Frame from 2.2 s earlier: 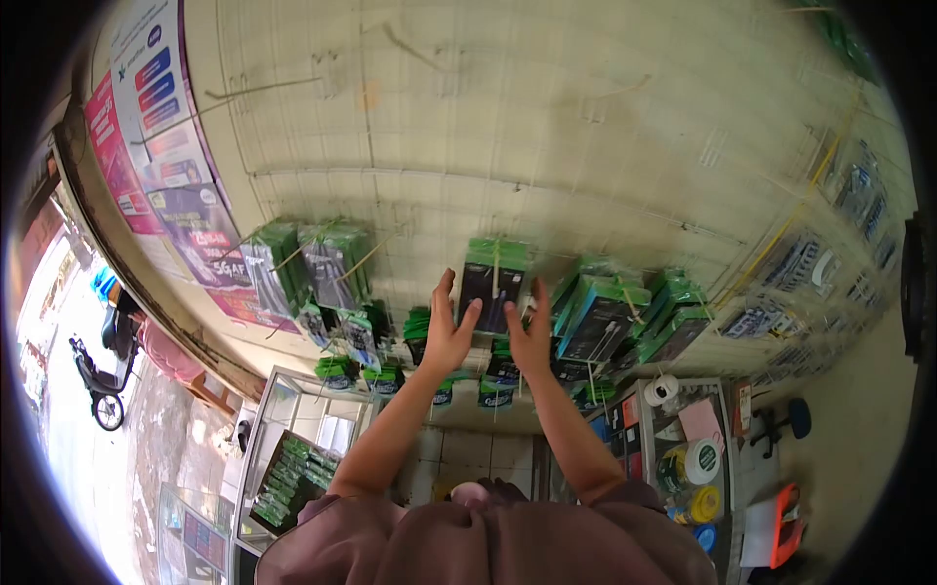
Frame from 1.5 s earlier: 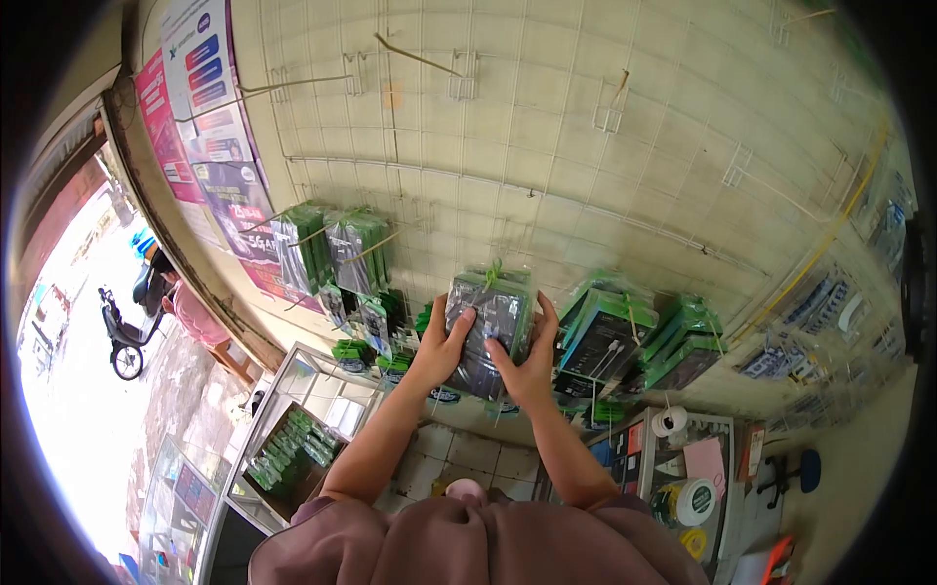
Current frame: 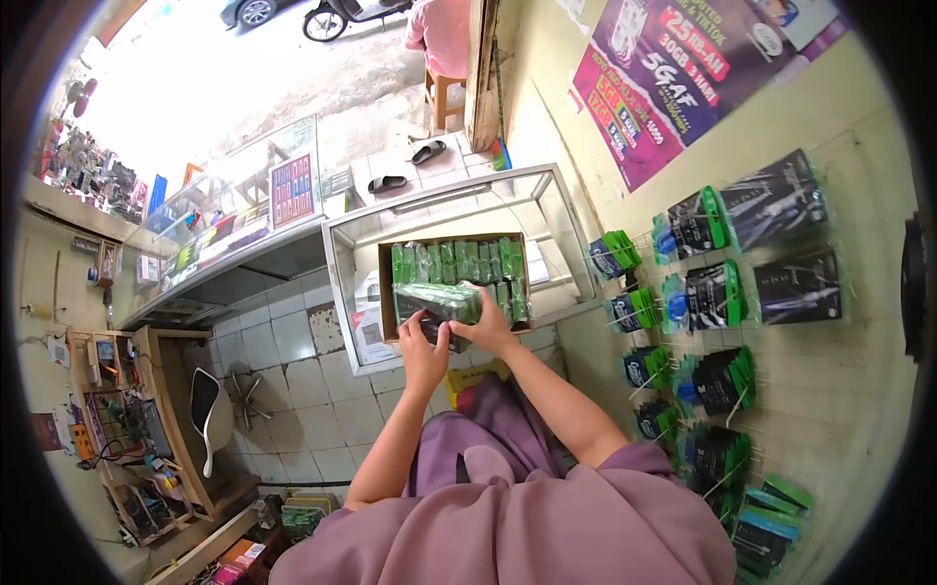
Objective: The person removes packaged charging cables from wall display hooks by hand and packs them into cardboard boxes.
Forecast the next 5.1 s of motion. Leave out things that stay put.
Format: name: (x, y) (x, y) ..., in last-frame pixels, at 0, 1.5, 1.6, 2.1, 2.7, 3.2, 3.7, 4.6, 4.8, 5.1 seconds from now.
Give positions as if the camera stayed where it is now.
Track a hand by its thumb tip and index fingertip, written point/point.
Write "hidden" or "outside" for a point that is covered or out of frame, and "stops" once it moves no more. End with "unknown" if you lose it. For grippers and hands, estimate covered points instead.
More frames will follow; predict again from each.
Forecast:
bunch of black and green cable packs: (438, 310) hidden hidden hidden hidden hidden hidden (466, 304) stops
bunch of plastic-wrapped cable packs: (770, 202) (770, 202) (770, 202) (781, 208) (750, 177) (557, 268) (413, 298) (434, 308) stops
left hand: (449, 326)/(422, 312) (664, 279)/(667, 259) (741, 243)/(742, 216) (794, 191)/(764, 179) (792, 139)/(753, 138) (568, 257)/(541, 208) (417, 307)/(401, 299) (429, 298)/(417, 308) (428, 305)/(422, 312) (429, 313)/(419, 305)
right hand: (452, 325)/(471, 287) (707, 321)/(737, 304) (761, 291)/(793, 280) (779, 243)/(810, 249) (811, 259)/(857, 263) (643, 268)/(639, 219) (423, 304)/(437, 296) (425, 327)/(446, 304) (432, 328)/(441, 305) (435, 332)/(455, 309)

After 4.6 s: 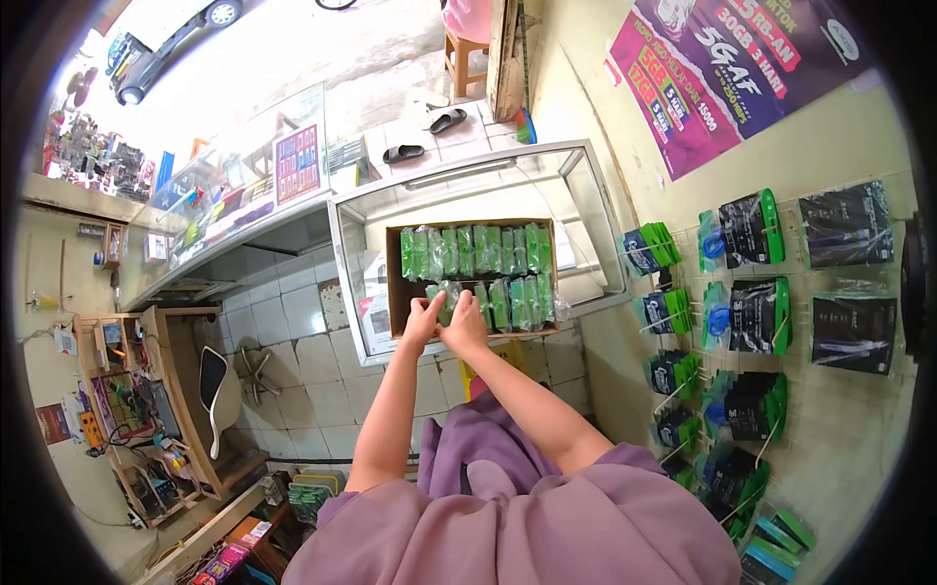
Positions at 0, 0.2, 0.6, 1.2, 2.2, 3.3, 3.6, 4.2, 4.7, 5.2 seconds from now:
bunch of plastic-wrapped cable packs: (448, 303) (447, 303) (451, 303) (469, 300) hidden hidden hidden hidden hidden hidden
bunch of dark plastic-wrapped cable packs: (852, 332) (852, 332) (852, 332) (852, 332) (852, 331) (840, 339) (845, 368) (752, 407) (437, 293) (454, 303)
left hand: (442, 292)/(429, 301) (441, 299)/(434, 305) (442, 306)/(432, 295) (464, 297)/(450, 284) (858, 342)/(865, 306) (878, 337)/(860, 301) (898, 365)/(877, 326) (787, 455)/(783, 349) (428, 316)/(385, 283) (439, 315)/(426, 308)
right hand: (437, 327)/(461, 301) (445, 327)/(456, 301) (448, 329)/(471, 303) (472, 335)/(483, 305) (854, 386)/(875, 400) (864, 396)/(874, 383) (868, 445)/(882, 421) (793, 551)/(872, 434) (457, 314)/(468, 290) (437, 322)/(471, 306)

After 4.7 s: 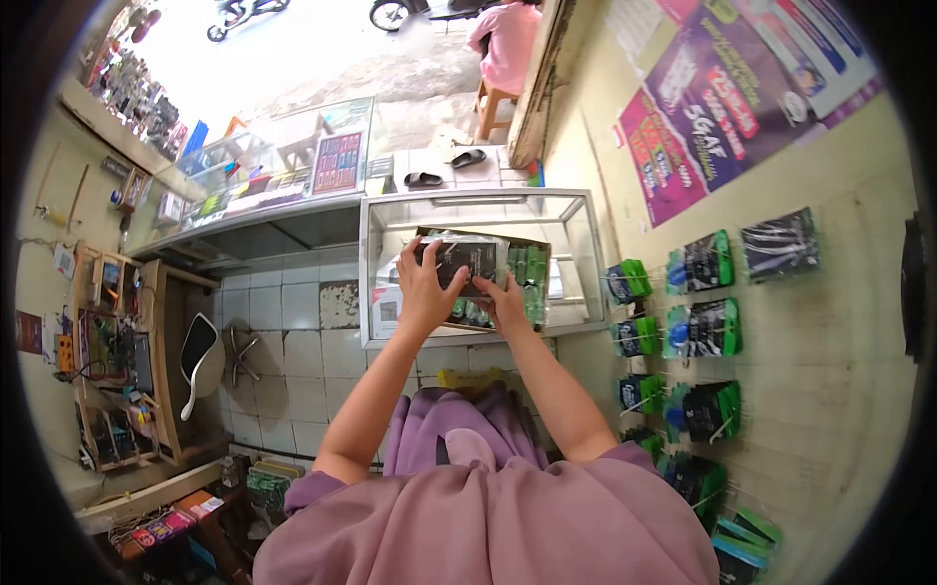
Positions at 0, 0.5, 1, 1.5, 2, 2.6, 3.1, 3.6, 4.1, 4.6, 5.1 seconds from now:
bunch of dark plastic-wrapped cable packs: (464, 266) (463, 297) (453, 291) hidden hidden hidden hidden hidden hidden hidden hidden
bunch of plastic-wrapped cable packs: (779, 244) (779, 244) (779, 244) (779, 244) (783, 248) (750, 198) (590, 256) (438, 293) (431, 274) stops
left hand: (462, 271)/(438, 242) (454, 296)/(441, 293) (455, 298)/(440, 283) (743, 262)/(748, 238) (801, 235)/(790, 225) (790, 156)/(764, 173) (617, 231)/(600, 219) (433, 311)/(418, 296) (425, 301)/(408, 279) (526, 353)/(527, 339) (720, 561)/(738, 548)
right hand: (480, 279)/(487, 268) (448, 305)/(478, 298) (465, 314)/(472, 304) (757, 287)/(786, 289) (793, 269)/(815, 283) (806, 241)/(812, 237) (659, 294)/(688, 246) (445, 313)/(455, 301) (439, 313)/(451, 274) (577, 431)/(588, 415) outside

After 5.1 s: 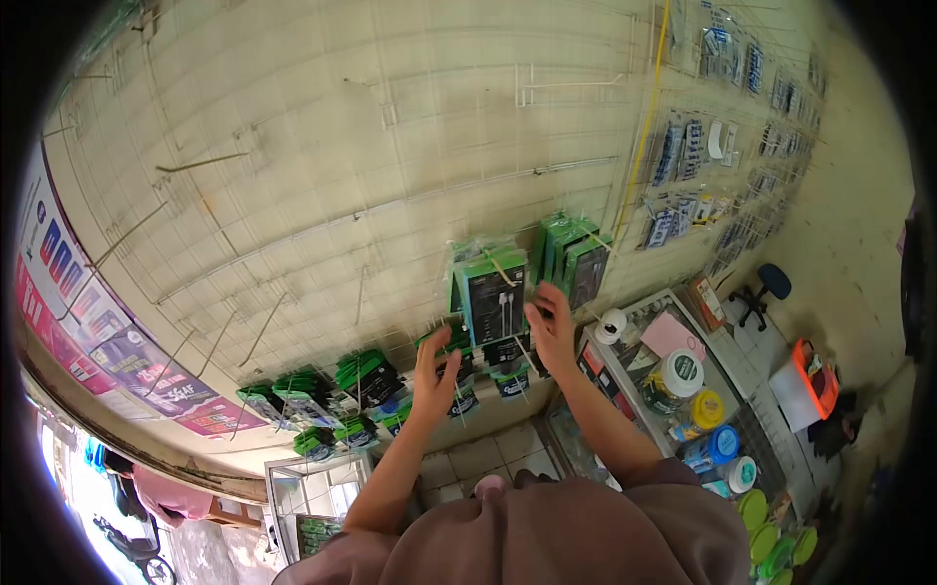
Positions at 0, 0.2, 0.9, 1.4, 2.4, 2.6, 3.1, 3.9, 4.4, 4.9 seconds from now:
stack of green and blue cable boxes: (492, 298) (489, 289) (525, 347) (413, 456) (331, 570) stops
stack of black and green cable boxes: hidden hidden (486, 283) (486, 283) (486, 283) (486, 283) (486, 283) (486, 302) (492, 304) (520, 338)
left hand: (458, 356)/(444, 333) (483, 307)/(456, 288) (509, 362)/(477, 340) (391, 481)/(363, 470) (346, 583)/outside (339, 582)/outside (379, 483)/(366, 470) (481, 287)/(450, 276) (491, 284)/(463, 281) (509, 298)/(488, 296)
right hand: (527, 312)/(537, 290) (500, 298)/(508, 271) (539, 356)/(549, 315) (433, 495)/(414, 459) (332, 569)/(331, 554) (336, 559)/(333, 547) (405, 466)/(402, 461) (498, 286)/(503, 264) (500, 286)/(504, 268) (525, 302)/(529, 280)

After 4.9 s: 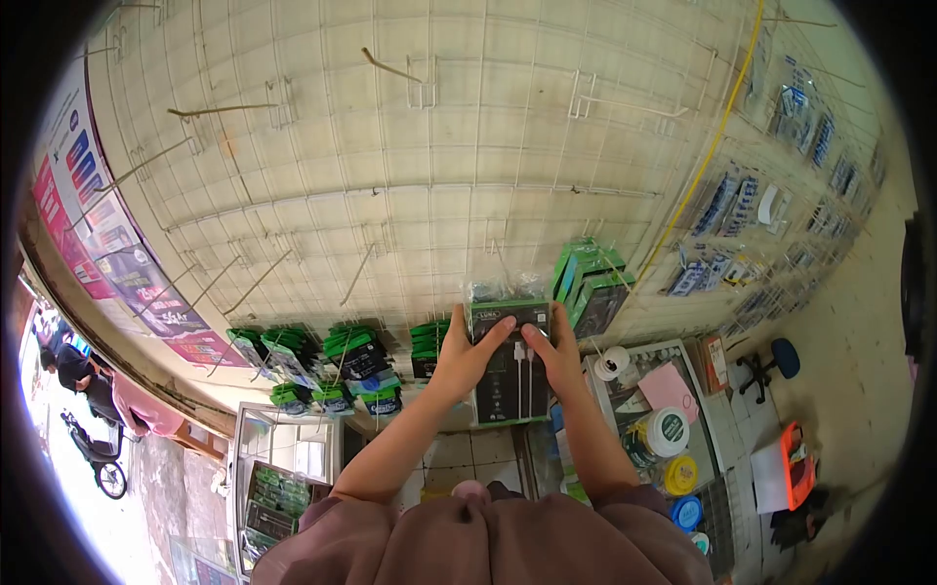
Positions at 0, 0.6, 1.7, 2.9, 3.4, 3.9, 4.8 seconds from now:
stack of black and green cable boxes: (511, 358) (449, 420) (271, 495) hidden hidden hidden hidden
stack of green-edged cable boxes: (597, 300) (597, 300) (597, 300) (598, 300) (632, 361) (508, 433) (246, 516)
left hand: (507, 318)/(489, 308) (435, 428)/(405, 391) (286, 505)/(266, 504) (588, 321)/(562, 286) (628, 372)/(604, 342) (491, 468)/(474, 423) (263, 525)/(247, 529)
right hand: (524, 326)/(535, 303) (457, 458)/(466, 383) (271, 491)/(280, 478) (629, 298)/(627, 291) (642, 363)/(649, 335) (514, 456)/(521, 389) (266, 514)/(259, 495)

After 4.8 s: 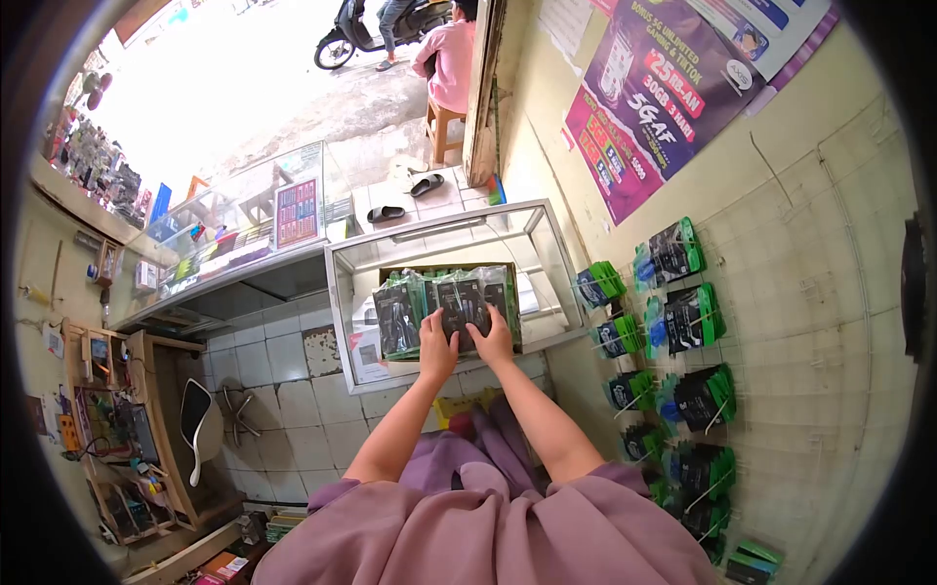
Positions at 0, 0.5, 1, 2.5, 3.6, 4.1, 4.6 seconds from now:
stack of green-edged cable boxes: (461, 310) (486, 320) hidden hidden hidden hidden hidden
stack of green and teal cable boxes: (754, 563) (754, 563) (754, 563) outside (471, 366) (403, 317) (412, 314)
left hand: (456, 330)/(437, 308) (530, 404)/(531, 380) (707, 575)/(715, 571) outside (467, 403)/(435, 363) (410, 323)/(387, 312) (427, 319)/(397, 306)
right hand: (469, 324)/(489, 304) (551, 407)/(550, 400) outside unknown

